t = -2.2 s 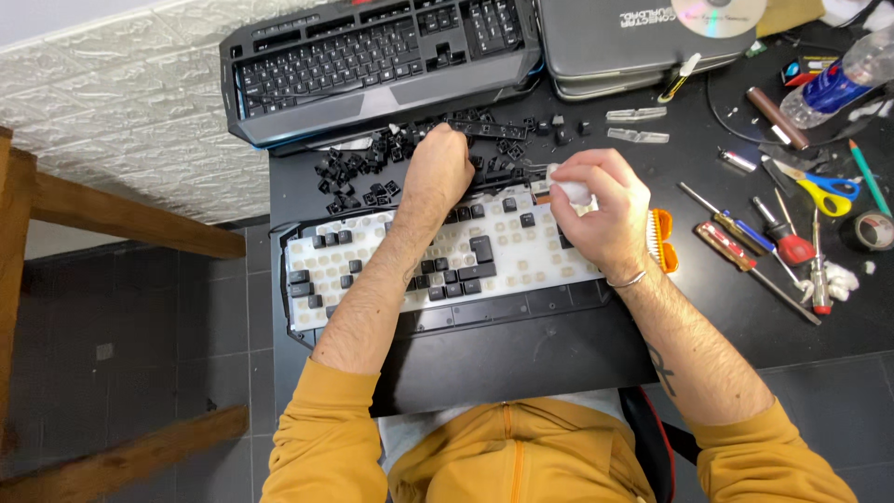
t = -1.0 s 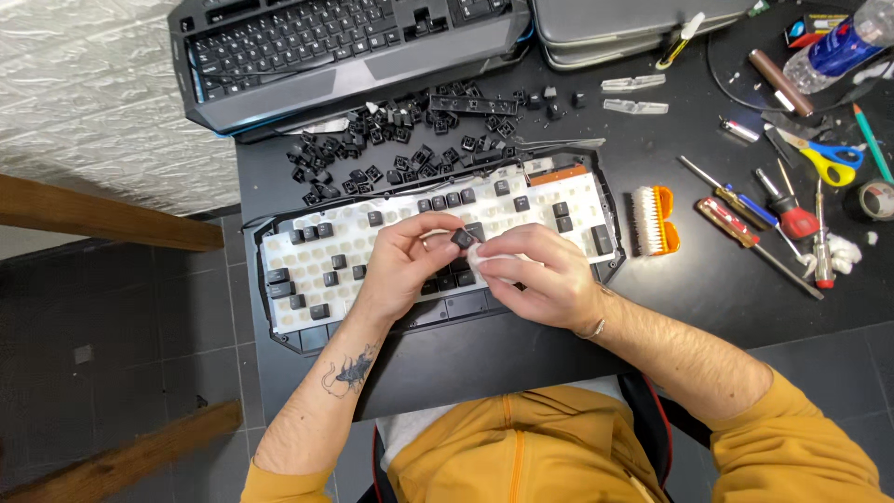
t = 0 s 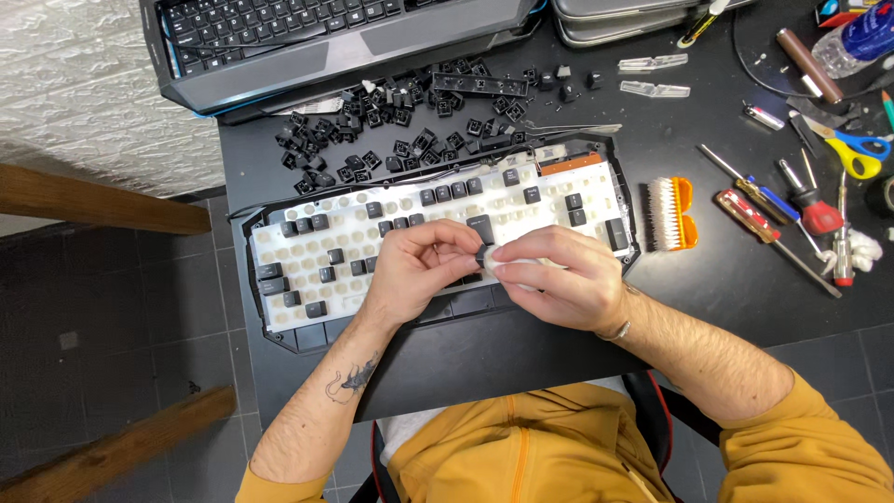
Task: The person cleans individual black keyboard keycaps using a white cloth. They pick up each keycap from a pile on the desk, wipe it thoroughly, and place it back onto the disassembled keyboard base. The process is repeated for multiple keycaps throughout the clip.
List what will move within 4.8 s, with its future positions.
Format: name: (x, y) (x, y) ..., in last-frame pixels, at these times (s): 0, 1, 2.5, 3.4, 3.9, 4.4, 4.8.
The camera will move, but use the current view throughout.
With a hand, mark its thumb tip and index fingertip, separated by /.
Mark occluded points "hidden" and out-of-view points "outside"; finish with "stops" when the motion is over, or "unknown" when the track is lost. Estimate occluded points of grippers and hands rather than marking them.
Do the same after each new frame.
white cleaning cloth wad: (493, 258) (492, 262) (505, 240) (512, 227) (502, 254) (504, 251) (497, 253)
small square black keycap: (483, 256) (480, 246) (490, 263) (493, 263) (479, 254) (467, 241) (480, 244)
left hand: (479, 263)/(475, 247) (475, 253)/(464, 241) (483, 269)/(479, 242) (487, 272)/(453, 258) (476, 254)/(446, 235) (466, 244)/(452, 223) (474, 247)/(482, 227)
right hand: (500, 266)/(497, 277) (499, 266)/(495, 274) (513, 246)/(506, 254) (518, 232)/(513, 237) (505, 254)/(504, 262) (512, 251)/(510, 262) (502, 268)/(503, 277)

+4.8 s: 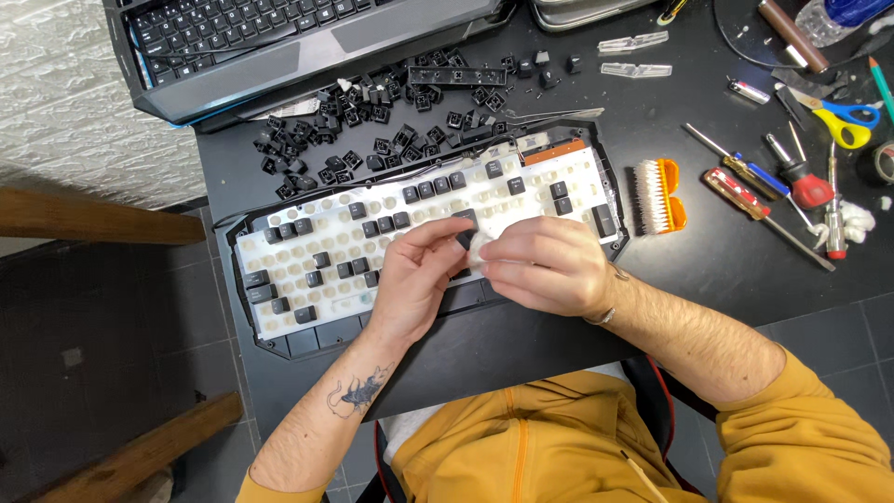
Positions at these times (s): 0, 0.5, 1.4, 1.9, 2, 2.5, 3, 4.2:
white cleaning cloth wad: (479, 249) (485, 250) (477, 250) (485, 238) (505, 244) (490, 236) (479, 238) (503, 229)
small square black keycap: (465, 239) (467, 248) (467, 248) (471, 256) (468, 254) (466, 248) (474, 255) (449, 231)
left hand: (460, 243)/(467, 222) (470, 260)/(475, 234) (463, 253)/(443, 221) (464, 264)/(438, 229) (460, 264)/(429, 228) (454, 254)/(427, 224) (473, 262)/(463, 263) (451, 239)/(430, 198)
right hand: (486, 263)/(487, 272) (486, 268)/(488, 274) (487, 250)/(482, 261) (493, 236)/(487, 248) (497, 235)/(491, 241) (491, 243)/(490, 250) (492, 234)/(480, 234) (484, 238)/(495, 223)

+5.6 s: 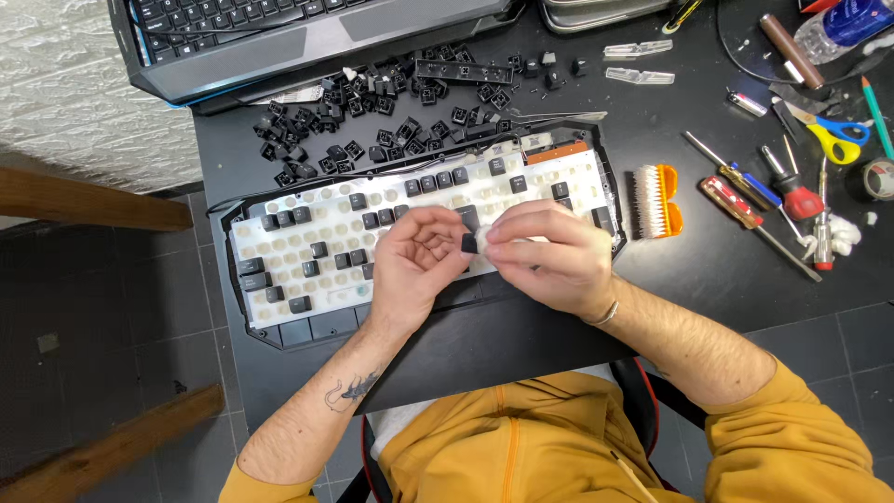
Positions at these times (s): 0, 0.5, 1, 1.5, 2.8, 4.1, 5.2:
small square black keycap: (468, 243) (467, 238) (354, 176) (369, 210) (401, 233) hidden (401, 228)
left hand: (472, 252)/(456, 218) (466, 245)/(456, 214) (353, 193)/(345, 165) (374, 225)/(367, 197) (396, 240)/(404, 229) (402, 235)/(413, 235) (358, 202)/(374, 180)

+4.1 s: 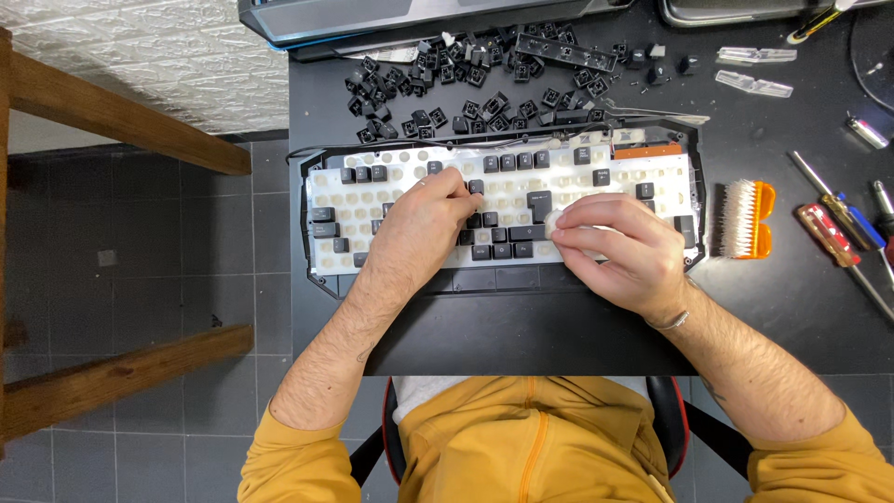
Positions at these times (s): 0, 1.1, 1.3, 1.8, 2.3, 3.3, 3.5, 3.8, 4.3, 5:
white cleaning cloth wad: (556, 225) (574, 210) (567, 215) (618, 165) (620, 163) (570, 222) (572, 222) (573, 224) (559, 244) (562, 245)
left hand: (472, 207)/(482, 209) (440, 165)/(462, 144) (452, 142)/(471, 122) (498, 102)/(501, 98) (494, 88)/(504, 86) (544, 217)/(552, 201) (542, 220)/(550, 204) (548, 235)/(556, 217) (538, 219)/(545, 204) (548, 224)/(556, 212)
right hand: (561, 231)/(558, 240) (566, 224)/(560, 227) (568, 221)/(557, 228) (622, 172)/(623, 154) (640, 164)/(630, 150) (566, 233)/(574, 227) (573, 229)/(577, 224) (578, 226)/(579, 229) (559, 248)/(559, 255) (563, 250)/(568, 254)

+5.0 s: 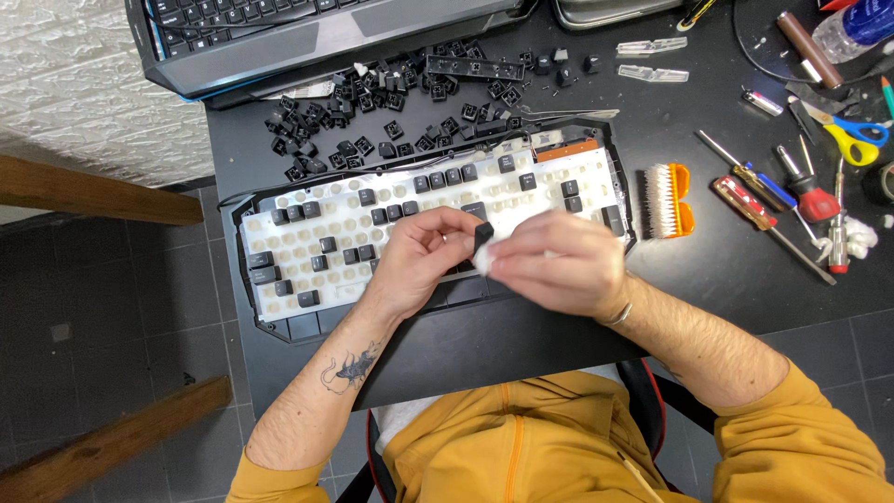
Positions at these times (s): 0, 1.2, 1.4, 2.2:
white cleaning cloth wad: (483, 260) (493, 255) (524, 218) (706, 273)
wide black keycap: (482, 238) (484, 265) (482, 260) (492, 261)
left hand: (477, 238)/(483, 225) (482, 255)/(486, 244) (477, 255)/(483, 247) (487, 260)/(497, 256)
right hand: (486, 264)/(489, 269) (498, 264)/(498, 271) (526, 222)/(530, 231) (699, 266)/(709, 268)

